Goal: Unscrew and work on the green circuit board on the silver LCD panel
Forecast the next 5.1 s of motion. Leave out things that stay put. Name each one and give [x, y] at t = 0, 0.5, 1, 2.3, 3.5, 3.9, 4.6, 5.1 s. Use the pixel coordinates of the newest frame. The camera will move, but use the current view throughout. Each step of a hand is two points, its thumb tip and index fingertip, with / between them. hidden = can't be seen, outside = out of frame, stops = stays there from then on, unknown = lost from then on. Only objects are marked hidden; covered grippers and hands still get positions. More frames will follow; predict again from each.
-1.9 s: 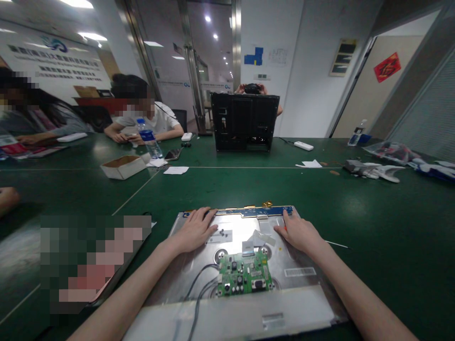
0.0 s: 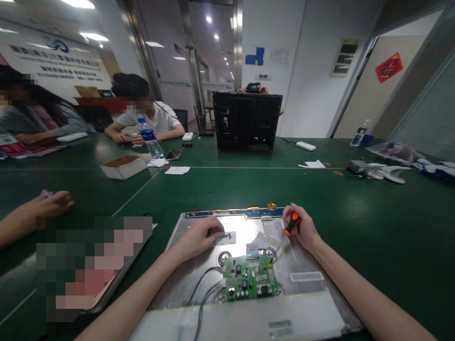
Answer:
orange and black screwdriver: [289, 227] [288, 227] [287, 226] [231, 221] [229, 227] [227, 228] [226, 231] [222, 234]
left hand: [221, 234]/[222, 239] [225, 257]/[225, 259] [226, 259]/[227, 260] [224, 265]/[227, 263] [224, 260]/[228, 259] [228, 260]/[226, 259] [225, 258]/[222, 257] [224, 255]/[223, 256]

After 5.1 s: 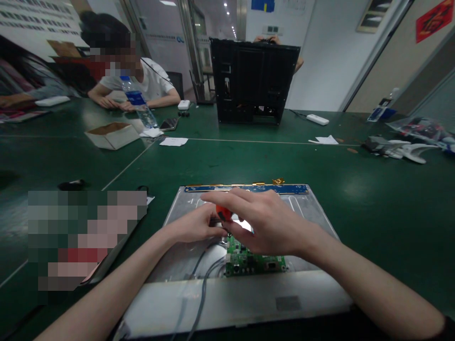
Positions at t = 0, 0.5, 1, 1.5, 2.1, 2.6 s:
right hand: [229, 225]/[202, 199] [230, 224]/[206, 198] [226, 223]/[213, 204] [231, 218]/[213, 200] [229, 219]/[210, 195] [225, 223]/[217, 209]

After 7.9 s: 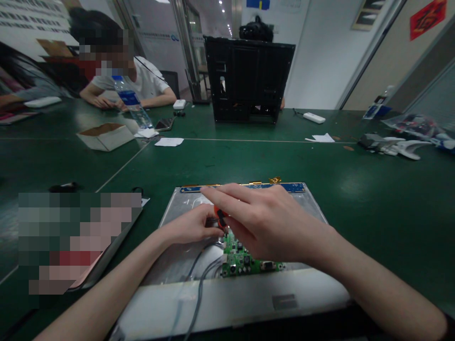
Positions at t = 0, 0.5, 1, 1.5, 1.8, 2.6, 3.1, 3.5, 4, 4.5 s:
orange and black screwdriver: [220, 215] [223, 213] [225, 216] [226, 213] [225, 216] [228, 215] [229, 218] stops
right hand: [230, 218]/[203, 194] [223, 222]/[206, 194] [221, 222]/[208, 204] [226, 220]/[209, 200] [226, 225]/[204, 197] [231, 223]/[216, 207] [225, 223]/[221, 212] [231, 223]/[215, 210] [230, 229]/[222, 217] [226, 226]/[222, 216]

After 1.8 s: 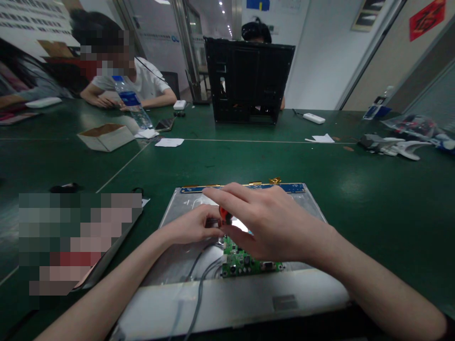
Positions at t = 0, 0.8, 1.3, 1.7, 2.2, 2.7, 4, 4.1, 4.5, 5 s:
right hand: [227, 225]/[205, 197] [231, 224]/[217, 208] [226, 223]/[222, 213] [232, 223]/[215, 211] [230, 230]/[222, 217] [226, 227]/[222, 216] [230, 223]/[225, 217] [236, 223]/[224, 217] [228, 224]/[224, 213] [228, 224]/[220, 213]

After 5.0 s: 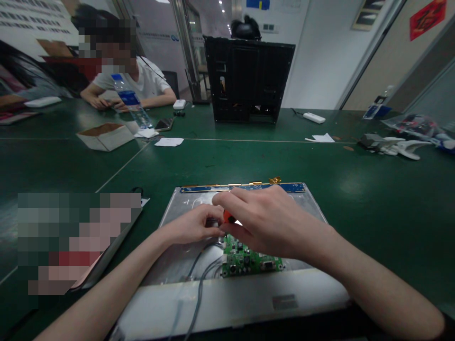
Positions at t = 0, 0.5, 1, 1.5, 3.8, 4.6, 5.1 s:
right hand: [227, 224]/[220, 213] [236, 227]/[223, 220] [234, 227]/[223, 221] [226, 225]/[219, 212] [224, 221]/[224, 217] stops

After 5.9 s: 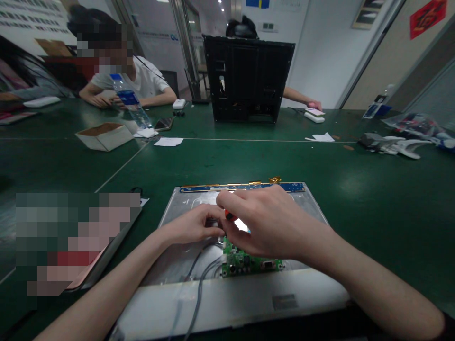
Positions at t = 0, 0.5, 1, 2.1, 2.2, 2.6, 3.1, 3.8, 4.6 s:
right hand: [227, 221]/[226, 214] [229, 225]/[221, 215] [226, 221]/[222, 215] [220, 224]/[224, 216] [222, 222]/[223, 214] [219, 230]/[222, 214] [220, 231]/[221, 214] [221, 225]/[220, 214] [228, 224]/[218, 206]

